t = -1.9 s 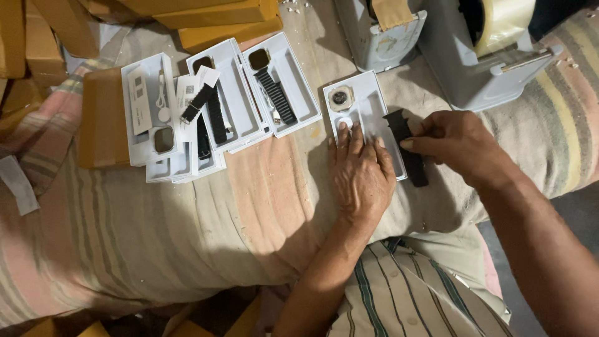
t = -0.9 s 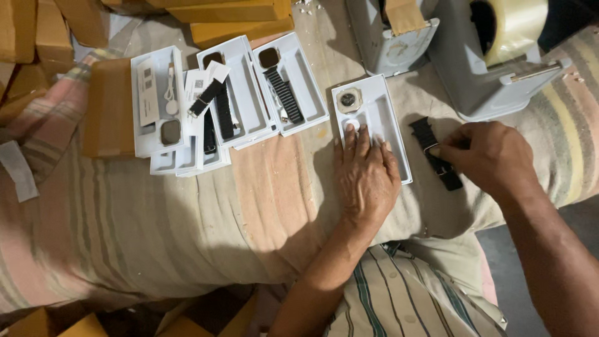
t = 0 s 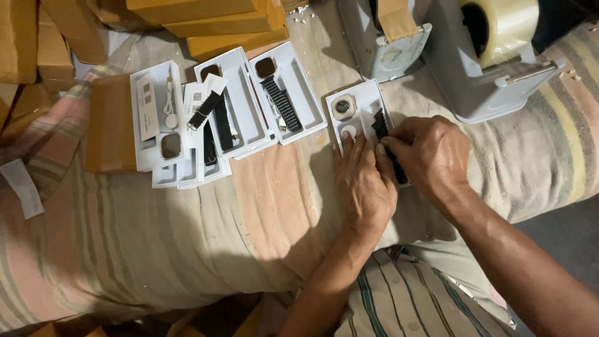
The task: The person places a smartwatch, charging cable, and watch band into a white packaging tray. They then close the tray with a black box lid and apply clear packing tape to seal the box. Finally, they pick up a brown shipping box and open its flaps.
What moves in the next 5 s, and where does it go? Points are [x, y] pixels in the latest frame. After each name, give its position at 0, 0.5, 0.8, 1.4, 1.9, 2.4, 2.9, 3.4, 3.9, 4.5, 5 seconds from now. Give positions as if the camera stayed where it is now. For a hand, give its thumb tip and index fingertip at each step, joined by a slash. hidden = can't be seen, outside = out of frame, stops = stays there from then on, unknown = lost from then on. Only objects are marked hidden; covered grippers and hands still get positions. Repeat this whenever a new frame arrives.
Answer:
left hand: [379, 148]/[370, 137] [382, 147]/[371, 135] [389, 148]/[373, 133] [373, 175]/[373, 153] [387, 175]/[386, 148] [389, 175]/[383, 147] [386, 176]/[388, 154] [381, 178]/[383, 159] [375, 172]/[385, 150] [374, 172]/[383, 158] [368, 177]/[385, 157]
right hand: [389, 143]/[397, 137] [395, 155]/[389, 140] [397, 150]/[393, 137] [390, 152]/[390, 141] [392, 145]/[388, 133] [399, 142]/[398, 125] [398, 141]/[399, 122] [400, 145]/[401, 136] [397, 143]/[402, 138] [398, 144]/[399, 133] [403, 167]/[410, 139]

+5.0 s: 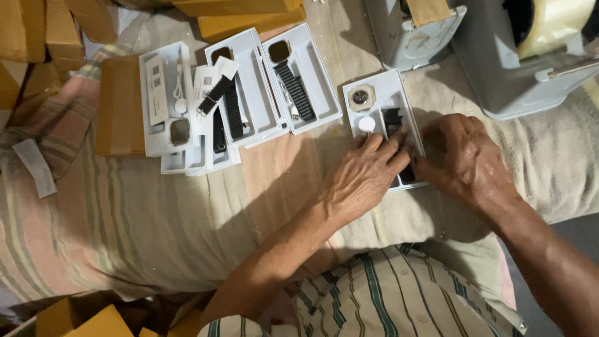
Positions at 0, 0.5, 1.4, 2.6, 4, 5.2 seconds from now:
black watch band: [399, 144] [405, 145] [399, 153] [392, 154] [366, 143] [366, 143]
left hand: [384, 171]/[402, 151] [385, 167]/[402, 140] [391, 157]/[400, 132] [398, 185]/[395, 142] [398, 182]/[396, 145] [405, 201]/[371, 138]
right hand: [421, 162]/[431, 132] [423, 155]/[438, 134] [419, 142]/[427, 132] [420, 164]/[421, 129] [418, 184]/[415, 158] [376, 199]/[396, 133]

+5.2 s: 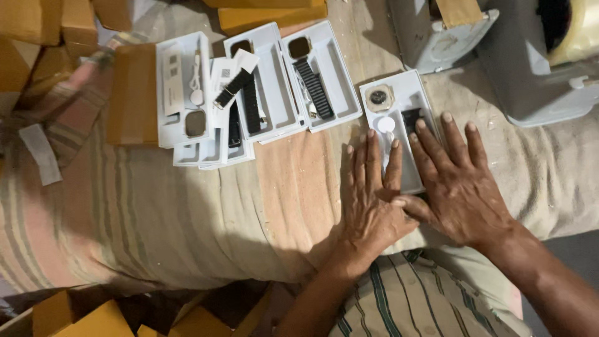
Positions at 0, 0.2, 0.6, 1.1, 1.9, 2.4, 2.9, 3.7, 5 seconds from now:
left hand: [422, 206]/[393, 139] [426, 207]/[394, 142] [421, 205]/[396, 141] [425, 191]/[398, 139] [420, 196]/[403, 143] [414, 207]/[401, 142] [391, 108]/[368, 80] [393, 101]/[371, 84] [388, 116]/[390, 78]
right hand: [395, 201]/[417, 136] [382, 181]/[410, 117] [390, 186]/[413, 124] [391, 211]/[421, 151] [409, 206]/[424, 163] [404, 210]/[423, 161] [436, 167]/[447, 140] [435, 164]/[444, 144] [441, 168]/[443, 145]

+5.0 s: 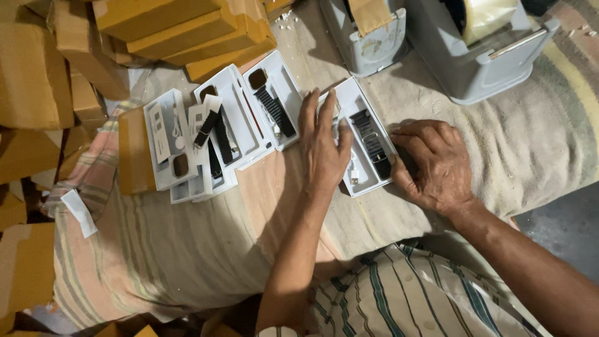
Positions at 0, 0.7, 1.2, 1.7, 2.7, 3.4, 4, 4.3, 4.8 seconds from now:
white packaging tray with smartwatch: [356, 137] [356, 137] [356, 137] [356, 137] [356, 137] [356, 137] [356, 137] [362, 126] [373, 120]
left hand: [341, 123]/[331, 91] [328, 117]/[337, 115] [333, 123]/[340, 111] [333, 117]/[338, 113] [351, 159]/[337, 135] [336, 167]/[321, 141] [344, 165]/[326, 139] [346, 163]/[327, 140] [369, 110]/[372, 110]
right hand: [397, 162]/[395, 140] [397, 159]/[396, 140] [398, 159]/[396, 140] [398, 156]/[395, 137] [404, 168]/[407, 127] [352, 162]/[350, 115] [340, 142]/[337, 95] [343, 161]/[350, 107] [398, 129]/[398, 100]

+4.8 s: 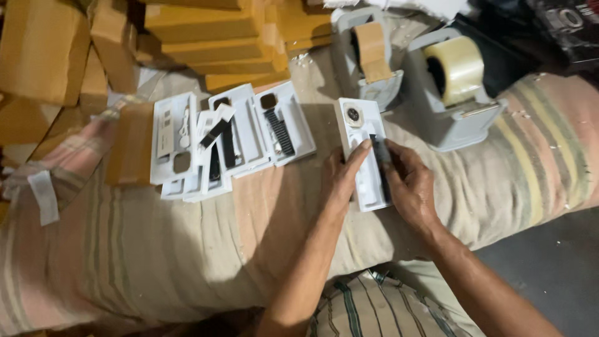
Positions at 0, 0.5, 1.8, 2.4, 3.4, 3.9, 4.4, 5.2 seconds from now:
white packaging tray with smartwatch: [366, 154] [346, 156] [346, 170] [358, 168] [370, 177] stops
black printed box lid: [496, 61] [496, 61] [538, 117] [540, 214] [337, 163] [358, 157] [372, 160] [355, 158]
left hand: [365, 145]/[366, 147] [359, 187]/[364, 113] [361, 179]/[377, 132] [361, 139]/[367, 141] [343, 173]/[329, 120] [364, 172]/[364, 135] [369, 183]/[371, 124] [149, 210]/[135, 204]
right hand: [385, 166]/[387, 143] [510, 133]/[507, 127] [516, 156]/[537, 145] [475, 232]/[483, 213] [371, 267]/[356, 220] [367, 248]/[364, 197] [383, 223]/[375, 199] unknown

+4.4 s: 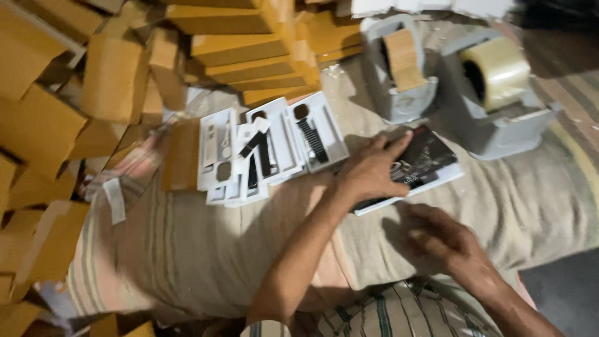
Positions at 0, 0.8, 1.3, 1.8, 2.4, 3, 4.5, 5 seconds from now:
black printed box lid: [407, 168] [389, 166] [389, 166] [389, 166] [389, 166] [389, 166] [395, 160] [390, 158]
white paper leaflet: [115, 200] [115, 200] [111, 199] [259, 210] [416, 215] [421, 209] [439, 189] [413, 184]
left hand: [404, 192]/[406, 132] [197, 216]/[186, 210] [146, 203]/[120, 205] [270, 241]/[264, 232] [392, 239]/[386, 205] [385, 220]/[375, 206] [397, 216]/[369, 148] [372, 186]/[359, 141]

